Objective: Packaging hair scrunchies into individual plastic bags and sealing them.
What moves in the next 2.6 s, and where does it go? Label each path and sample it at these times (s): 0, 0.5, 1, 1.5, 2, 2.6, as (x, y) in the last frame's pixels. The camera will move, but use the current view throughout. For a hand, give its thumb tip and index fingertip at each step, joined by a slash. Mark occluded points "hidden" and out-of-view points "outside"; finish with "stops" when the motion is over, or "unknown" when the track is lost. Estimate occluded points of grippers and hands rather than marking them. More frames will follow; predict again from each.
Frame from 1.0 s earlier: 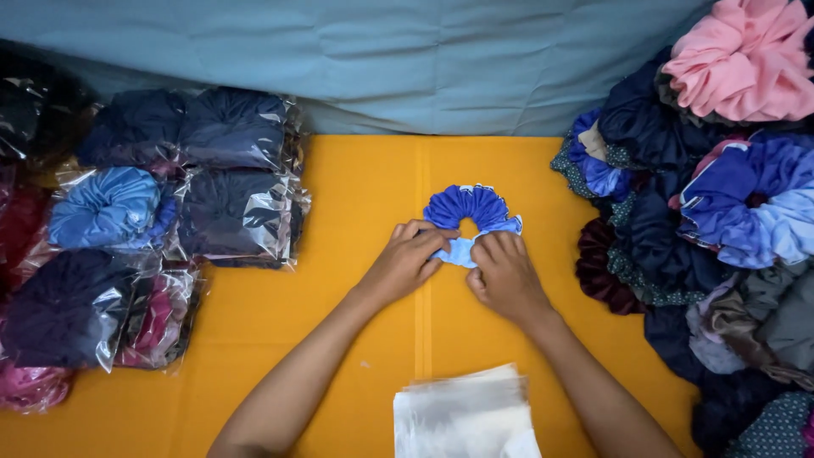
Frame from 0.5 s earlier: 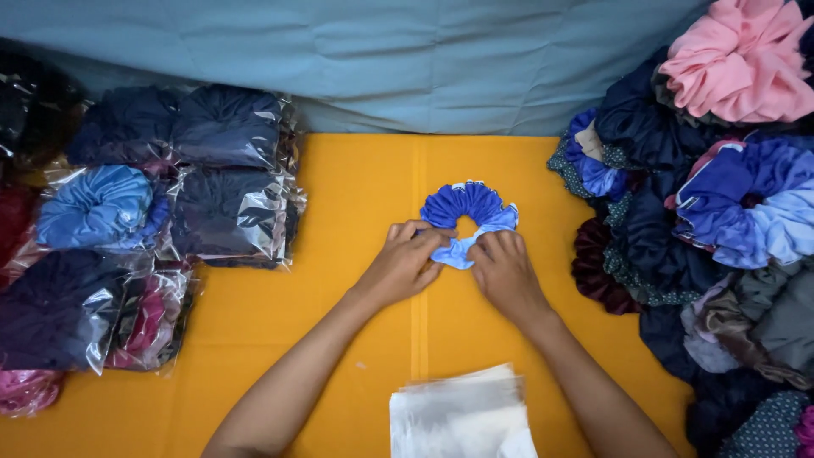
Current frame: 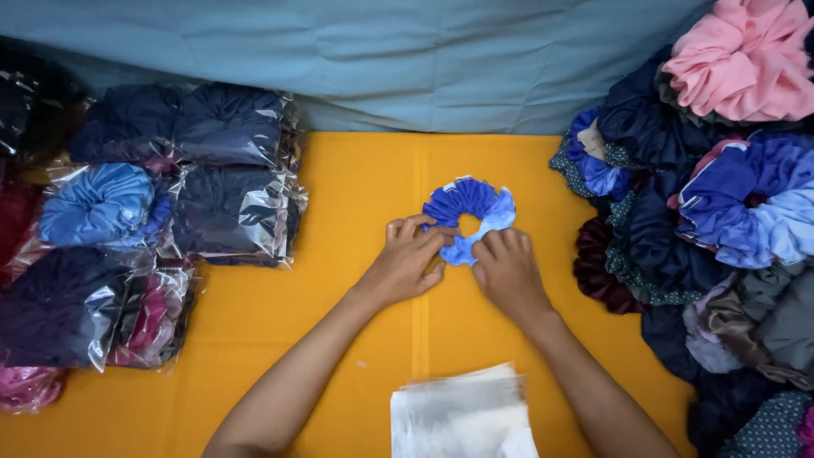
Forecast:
right hand: (477, 261)/(476, 257) (472, 263)/(472, 258) (477, 263)/(475, 259) (469, 264)/(466, 257) (461, 268)/(454, 253) (453, 268)/(456, 249)

